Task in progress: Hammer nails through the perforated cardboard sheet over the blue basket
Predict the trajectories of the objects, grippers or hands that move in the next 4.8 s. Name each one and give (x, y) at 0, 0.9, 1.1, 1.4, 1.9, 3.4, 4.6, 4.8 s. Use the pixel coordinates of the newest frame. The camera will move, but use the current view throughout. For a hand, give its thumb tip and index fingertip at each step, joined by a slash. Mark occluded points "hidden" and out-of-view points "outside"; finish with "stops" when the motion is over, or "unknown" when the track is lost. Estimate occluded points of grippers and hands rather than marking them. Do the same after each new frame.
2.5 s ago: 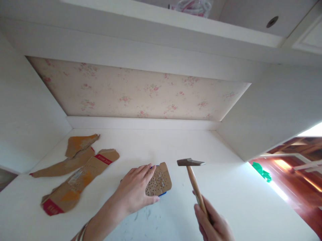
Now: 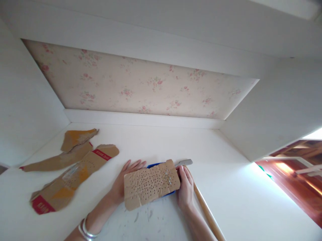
perforated cardboard sheet: (151, 184) (151, 184) (151, 183) (148, 183) (148, 184) (148, 183) (154, 172) (158, 157)
blue plastic basket: (160, 181) (160, 181) (160, 181) (160, 181) (160, 181) (160, 181) (160, 181) (154, 185)
left hand: (139, 178)/(149, 169) (140, 179)/(148, 170) (140, 179)/(148, 169) (139, 178)/(147, 168) (139, 178)/(147, 167) (139, 179)/(147, 167) (137, 168)/(142, 162) (136, 168)/(146, 166)
right hand: (180, 167)/(176, 173) (181, 167)/(177, 176) (180, 169)/(180, 181) (174, 174)/(177, 185) (173, 174)/(176, 186) (179, 170)/(174, 176) (179, 176)/(177, 179) (179, 173)/(179, 172)

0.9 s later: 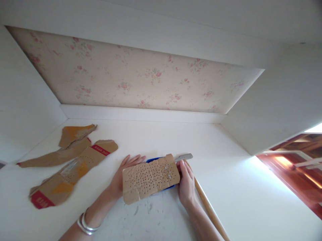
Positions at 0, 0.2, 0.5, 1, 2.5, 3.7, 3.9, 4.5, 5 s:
perforated cardboard sheet: (150, 178) (151, 177) (148, 177) (147, 178) (147, 177) (153, 166) (157, 151) (153, 131) (137, 142)
blue plastic basket: (159, 175) (159, 175) (159, 175) (159, 175) (159, 175) (159, 175) (154, 179) (148, 191) (149, 192)
left hand: (140, 173)/(148, 164) (140, 173)/(148, 163) (139, 173)/(147, 162) (139, 172)/(147, 161) (139, 173)/(147, 161) (136, 162)/(142, 156) (135, 162)/(145, 160) (142, 176)/(147, 170) (138, 151)/(141, 150)
right hand: (181, 161)/(177, 169) (181, 163)/(180, 174) (174, 167)/(177, 179) (172, 168)/(176, 180) (180, 163)/(174, 170) (179, 169)/(177, 173) (179, 167)/(179, 166) (169, 146)/(168, 146) (156, 147)/(155, 146)

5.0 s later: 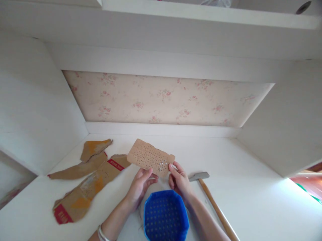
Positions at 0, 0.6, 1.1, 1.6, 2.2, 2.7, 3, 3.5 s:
left hand: (152, 168)/(154, 166) (154, 164)/(158, 161) (155, 164)/(157, 160) (155, 165)/(157, 161) (156, 166)/(157, 162) (157, 166)/(159, 164) (157, 167)/(160, 167) (159, 169)/(160, 171)
right hand: (170, 163)/(168, 162) (167, 165)/(163, 164) (167, 166)/(162, 163) (167, 165)/(163, 163) (167, 166)/(162, 171) (170, 164)/(164, 165) (170, 165)/(164, 164) (170, 166)/(161, 169)

